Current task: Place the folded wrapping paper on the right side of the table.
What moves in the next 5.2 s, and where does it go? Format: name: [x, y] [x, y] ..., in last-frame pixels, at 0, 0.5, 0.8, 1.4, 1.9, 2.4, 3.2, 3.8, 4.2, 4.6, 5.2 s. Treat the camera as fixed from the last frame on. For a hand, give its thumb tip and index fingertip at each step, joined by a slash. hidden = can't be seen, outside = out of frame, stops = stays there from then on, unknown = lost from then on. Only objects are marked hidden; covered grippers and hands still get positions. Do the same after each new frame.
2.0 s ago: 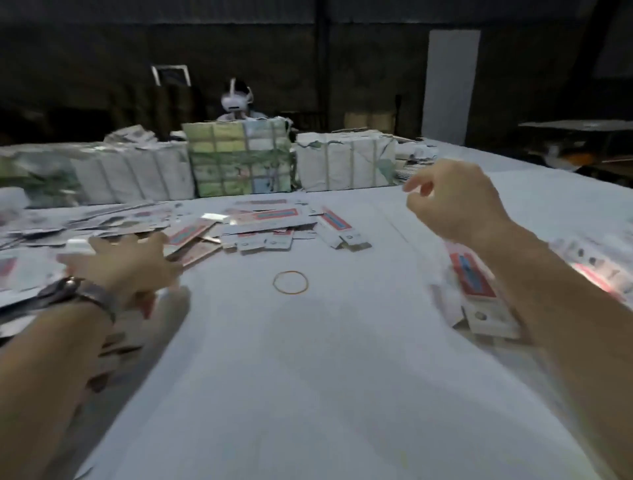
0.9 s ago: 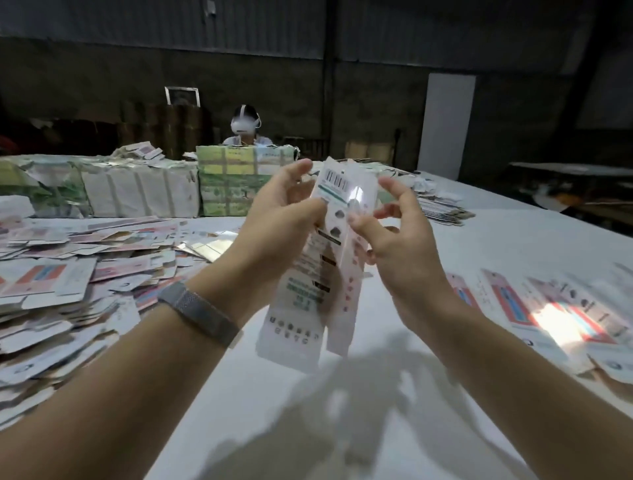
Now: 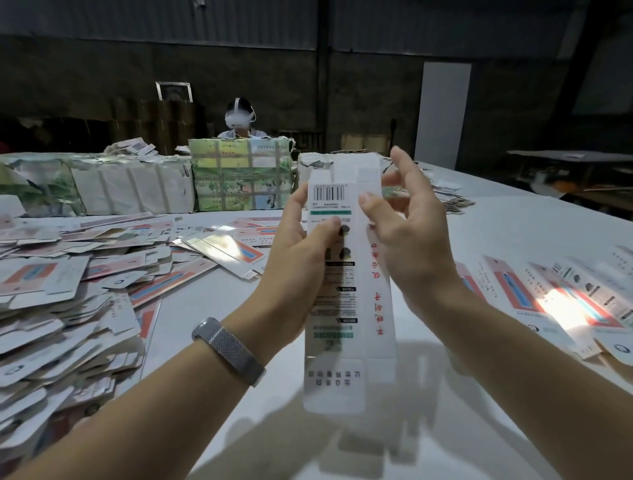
white and red toothbrush carton: [346, 282] [338, 284] [345, 291] [379, 281] [373, 281] [365, 289] [349, 298] [353, 300] [349, 299] [344, 307] [337, 299]
left hand: [341, 217]/[336, 176] [324, 186]/[373, 206] [337, 197]/[389, 232] [344, 191]/[359, 191] [338, 190]/[349, 166] [338, 186]/[349, 183] [339, 191]/[338, 165] [354, 204]/[351, 165] [345, 193]/[349, 175] [340, 191]/[344, 193] [331, 184]/[331, 186]
right hand: [364, 184]/[385, 146] [354, 186]/[352, 173] [354, 188]/[364, 209] [370, 168]/[380, 170] [372, 180]/[355, 177] [364, 180]/[349, 176] [364, 172]/[358, 182] [362, 182]/[340, 178] [367, 176]/[342, 181] [361, 177]/[341, 183] [345, 178]/[330, 181]

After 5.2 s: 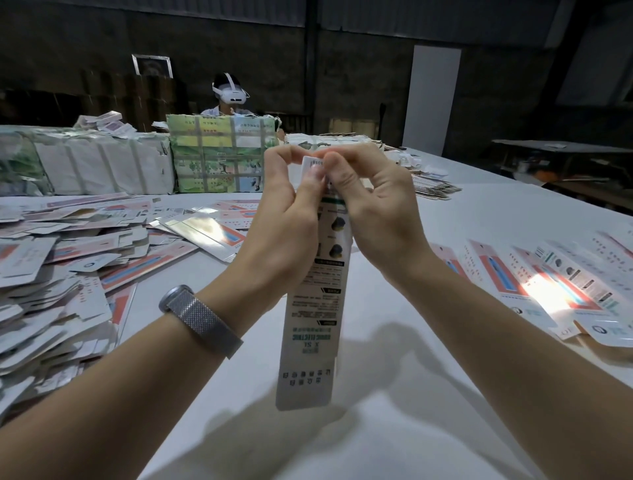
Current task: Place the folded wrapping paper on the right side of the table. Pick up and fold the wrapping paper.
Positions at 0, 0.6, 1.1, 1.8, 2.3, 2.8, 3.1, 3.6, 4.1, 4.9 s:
white and red toothbrush carton: [319, 280] [354, 186] hidden hidden hidden [580, 273] stops
white and red toothbrush carton: hidden hidden hidden hidden hidden [334, 217] [312, 264] [304, 272] [300, 277] [315, 266]
left hand: [316, 157]/[316, 160] [329, 160]/[329, 157] unknown
right hand: [332, 152]/[315, 155] [334, 196]/[334, 137] [516, 242]/[522, 228] [278, 284]/[276, 291] [278, 299]/[268, 305] [324, 182]/[363, 150] [310, 190]/[330, 158] [302, 185]/[310, 147] [330, 159]/[331, 199] [322, 174]/[330, 137]

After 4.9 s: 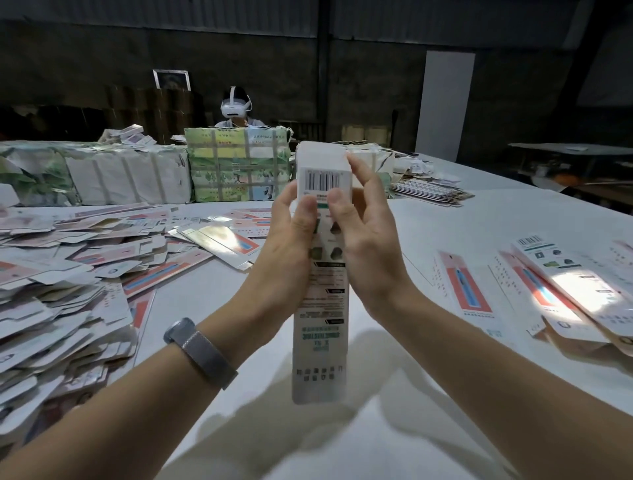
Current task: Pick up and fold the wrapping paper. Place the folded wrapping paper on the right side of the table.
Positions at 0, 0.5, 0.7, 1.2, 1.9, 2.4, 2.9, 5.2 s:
white and red toothbrush carton: [322, 275] [326, 277] [326, 284] [330, 295] [337, 307] [339, 316] [338, 311] [574, 288]
left hand: [312, 191]/[322, 176] [308, 187]/[313, 164] [307, 185]/[318, 181] [316, 190]/[331, 177] [326, 197]/[322, 194] [340, 207]/[328, 189] [352, 217]/[341, 177] unknown
right hand: [329, 188]/[336, 153] [338, 187]/[329, 152] [337, 191]/[322, 172] [344, 191]/[333, 192] [348, 195]/[333, 188] [342, 197]/[321, 184] [350, 194]/[329, 187] [391, 212]/[410, 224]

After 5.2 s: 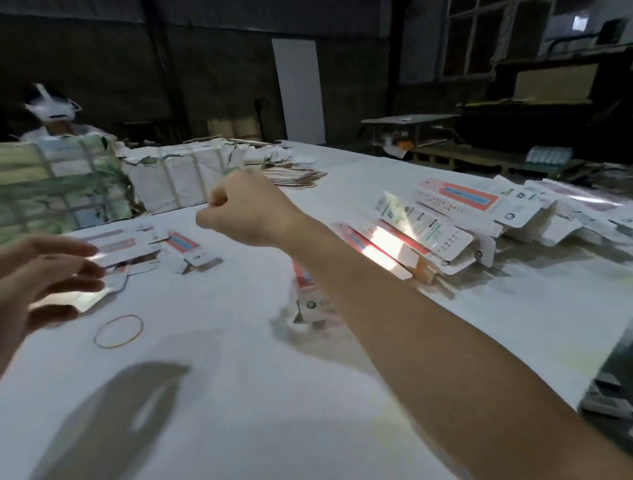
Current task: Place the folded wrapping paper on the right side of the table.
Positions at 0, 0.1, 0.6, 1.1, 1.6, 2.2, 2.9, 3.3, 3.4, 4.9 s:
white and red toothbrush carton: hidden hidden hidden hidden outside [84, 327] [74, 319] [49, 323] [47, 328] [34, 329]
right hand: [200, 215]/[221, 223] [154, 245]/[179, 251] outside outside outside [79, 240]/[49, 258] [58, 207]/[76, 198] [19, 228]/[49, 185] [19, 213]/[46, 207] outside/[35, 130]

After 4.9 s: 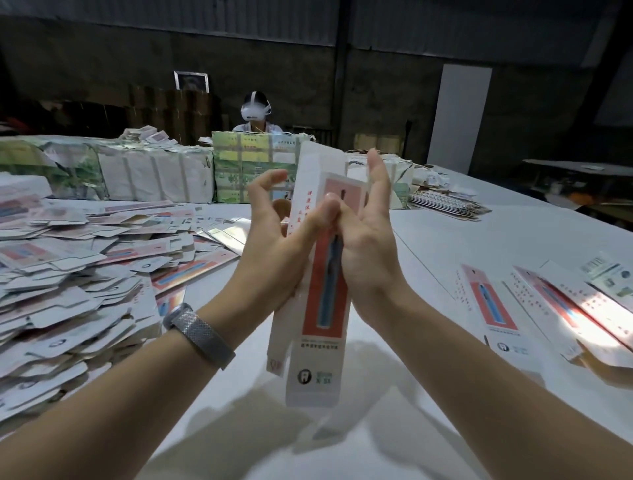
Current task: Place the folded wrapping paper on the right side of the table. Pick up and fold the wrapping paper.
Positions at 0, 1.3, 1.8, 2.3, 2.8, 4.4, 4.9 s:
white and red toothbrush carton: [321, 277] [335, 296] [327, 307] [323, 308] [323, 304] [449, 288] [520, 298]
left hand: [330, 195]/[293, 173] [322, 210]/[329, 187] [320, 210]/[322, 181] [326, 214]/[327, 183] [332, 216]/[330, 169] [341, 234]/[365, 198] [330, 259]/[338, 244]
right hand: [332, 187]/[369, 135] [336, 203]/[331, 184] [342, 203]/[329, 197] [335, 203]/[316, 196] [348, 193]/[325, 185] [380, 220]/[385, 221] [549, 269]/[544, 261]

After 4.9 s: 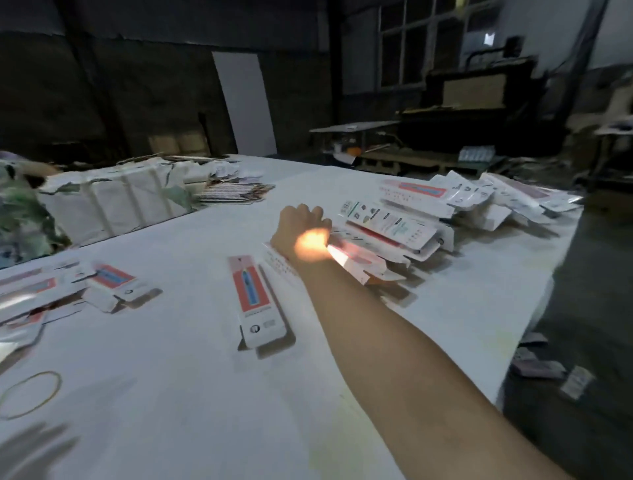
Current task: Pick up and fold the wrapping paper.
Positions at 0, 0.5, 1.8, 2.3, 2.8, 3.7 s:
white and red toothbrush carton: [153, 317] [216, 296] stops
left hand: [61, 323]/[73, 296] outside outside outside outside outside
right hand: [290, 231]/[287, 226] outside outside outside outside outside

